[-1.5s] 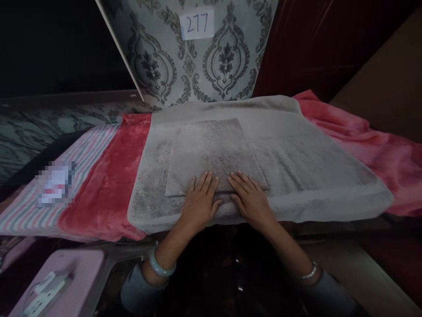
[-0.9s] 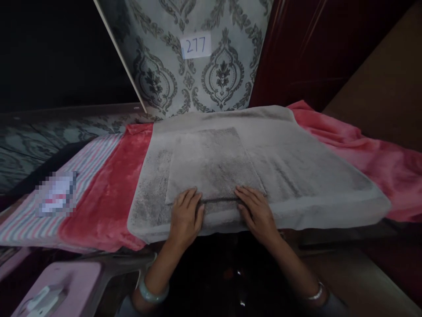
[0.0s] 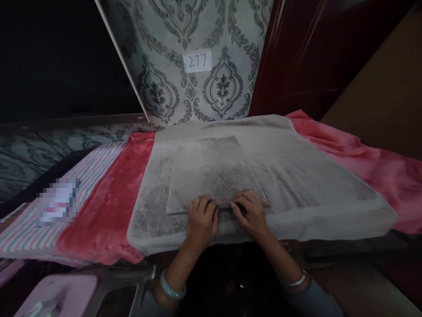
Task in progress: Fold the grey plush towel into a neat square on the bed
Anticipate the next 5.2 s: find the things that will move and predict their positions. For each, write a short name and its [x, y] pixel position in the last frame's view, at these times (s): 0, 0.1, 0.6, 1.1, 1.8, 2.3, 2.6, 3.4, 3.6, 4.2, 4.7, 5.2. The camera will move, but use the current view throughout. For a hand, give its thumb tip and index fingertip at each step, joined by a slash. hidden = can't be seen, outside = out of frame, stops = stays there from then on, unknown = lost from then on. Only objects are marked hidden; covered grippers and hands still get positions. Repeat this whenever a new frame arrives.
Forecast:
grey plush towel: [211, 174] [211, 174] [210, 175] [212, 174] [212, 174] [212, 174] [212, 174] [212, 174] [212, 174] [212, 176] [211, 174] [192, 189]
left hand: [215, 209]/[217, 205] [214, 209]/[216, 207] [228, 207]/[228, 195] [212, 207]/[211, 191] [196, 204]/[193, 188] [189, 206]/[183, 192] [189, 206]/[183, 192] [189, 206]/[183, 192] [189, 207]/[183, 192] [188, 209]/[187, 199] [211, 203]/[214, 192] [160, 199]/[173, 194]
right hand: [232, 203]/[231, 207] [232, 203]/[231, 207] [231, 188]/[221, 184] [224, 199]/[217, 186] [244, 200]/[241, 185] [259, 192]/[259, 179] [264, 192]/[259, 183] [255, 196]/[260, 181] [251, 202]/[253, 184] [230, 208]/[227, 192] [231, 205]/[227, 189] [258, 198]/[243, 195]

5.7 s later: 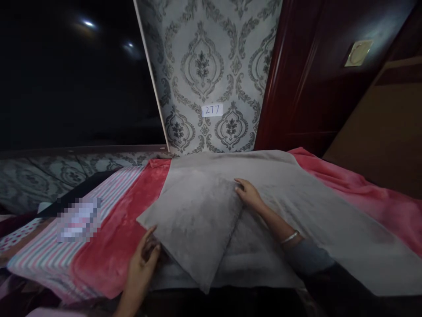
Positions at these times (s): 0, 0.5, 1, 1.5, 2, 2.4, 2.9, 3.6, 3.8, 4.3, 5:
grey plush towel: [194, 224] [192, 222] [225, 205] [227, 215] [230, 213] stops
left hand: [163, 244]/[156, 227] [165, 231]/[154, 217] [179, 189]/[177, 175] [192, 196]/[191, 185] [196, 187]/[194, 176] [216, 200]/[212, 188] [217, 199]/[212, 187] [217, 200]/[214, 187] [214, 202]/[212, 189] [245, 245]/[239, 220] [210, 210]/[208, 196]
right hand: [236, 189]/[232, 180] [216, 183]/[217, 181] [267, 185]/[268, 179] [263, 200]/[262, 186] [250, 191]/[250, 178] [226, 201]/[228, 189] [256, 196]/[257, 185] [251, 223]/[250, 207] [264, 227]/[261, 211] [249, 226]/[244, 209] [247, 200]/[242, 187]

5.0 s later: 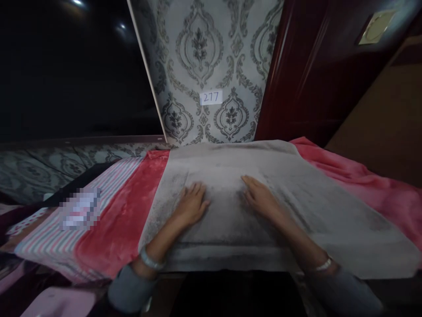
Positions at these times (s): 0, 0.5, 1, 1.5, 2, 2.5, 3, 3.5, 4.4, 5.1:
left hand: [207, 200]/[206, 186] [223, 181]/[218, 173] [203, 176]/[195, 170] [207, 193]/[204, 181] [202, 196]/[197, 183] [221, 219]/[222, 203] [205, 230]/[200, 210] [230, 221]/[233, 209] [196, 215]/[190, 201] [220, 191]/[214, 179]
right hand: [244, 190]/[239, 177] [232, 179]/[231, 172] [232, 178]/[230, 171] [234, 186]/[234, 176] [241, 195]/[241, 183] [253, 220]/[246, 203] [245, 227]/[242, 208] [273, 211]/[269, 192] [273, 206]/[263, 194] [234, 189]/[232, 179]

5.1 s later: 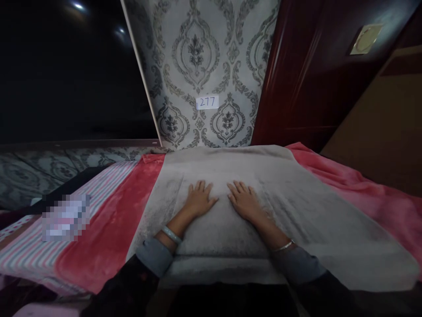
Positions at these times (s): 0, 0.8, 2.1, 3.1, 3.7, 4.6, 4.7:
left hand: [216, 198]/[210, 185] [215, 185]/[212, 177] [182, 193]/[177, 187] [191, 175]/[187, 178] [169, 221]/[177, 215] [181, 213]/[180, 202] [180, 215]/[180, 202]
right hand: [230, 196]/[228, 185] [225, 184]/[225, 176] [251, 182]/[254, 171] unknown

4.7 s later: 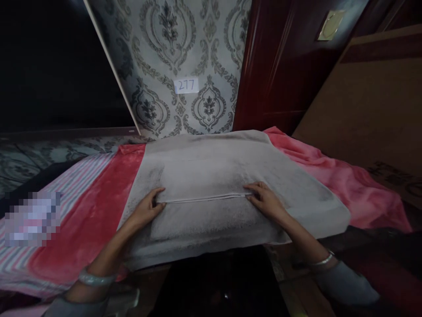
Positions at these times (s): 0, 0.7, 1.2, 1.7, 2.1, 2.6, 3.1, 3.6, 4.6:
left hand: [164, 202]/[164, 190] [160, 204]/[163, 193] [158, 202]/[162, 198] [159, 201]/[161, 201] [160, 206]/[161, 207] [175, 179]/[175, 169] [192, 185]/[186, 172] [180, 199]/[178, 184] [195, 219]/[197, 203]
right hand: [248, 196]/[242, 187] [242, 196]/[240, 185] [241, 195]/[241, 183] [242, 192]/[239, 182] [244, 194]/[240, 188] [225, 173]/[224, 163] [209, 183]/[210, 171] [225, 191]/[224, 179] [218, 210]/[213, 198]

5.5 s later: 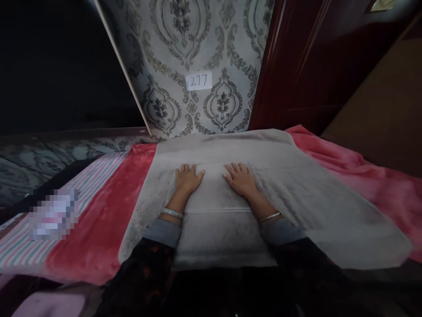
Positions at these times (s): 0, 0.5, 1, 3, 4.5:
grey plush towel: [216, 206] [216, 206] [216, 206] [213, 197] [215, 198]
left hand: [203, 171]/[194, 166] [190, 190]/[186, 177] [164, 223]/[177, 207] [178, 170]/[176, 173] [195, 175]/[189, 167]
right hand: [224, 174]/[225, 167] [229, 184]/[228, 171] [272, 219]/[259, 202] unknown

